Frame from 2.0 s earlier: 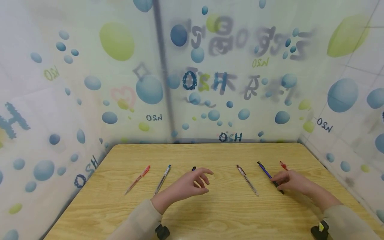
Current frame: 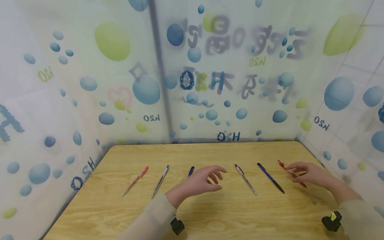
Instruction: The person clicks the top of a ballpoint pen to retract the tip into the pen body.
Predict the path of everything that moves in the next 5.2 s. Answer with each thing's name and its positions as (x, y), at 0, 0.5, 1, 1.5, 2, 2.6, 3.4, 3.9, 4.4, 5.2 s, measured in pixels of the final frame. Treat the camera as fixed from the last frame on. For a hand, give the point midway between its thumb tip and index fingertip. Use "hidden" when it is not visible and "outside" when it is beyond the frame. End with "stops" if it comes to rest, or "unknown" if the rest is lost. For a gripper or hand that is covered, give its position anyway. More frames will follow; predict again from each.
red retractable ballpoint pen: (292, 174) (292, 174) (293, 174) (292, 175) (291, 177) (284, 175) (258, 171) (246, 174) (233, 175) (224, 176)
left hand: (222, 180) (224, 179) (228, 177) (230, 180) (230, 181) (231, 180) (230, 171) (226, 165) (221, 155) (220, 155)
right hand: (285, 175) (287, 178) (289, 180) (290, 181) (292, 183) (280, 178) (257, 176) (245, 179) (232, 181) (220, 182)

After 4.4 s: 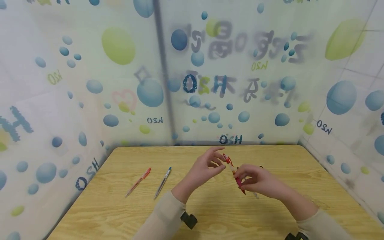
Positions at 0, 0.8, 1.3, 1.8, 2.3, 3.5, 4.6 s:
red retractable ballpoint pen: (235, 174) (225, 175) (224, 172) (224, 172) (224, 174) (247, 166) (292, 171)
left hand: (223, 157) (222, 157) (222, 156) (220, 157) (220, 159) (206, 170) (185, 181)
right hand: (234, 183) (221, 183) (221, 181) (223, 182) (223, 183) (247, 176) (290, 176)

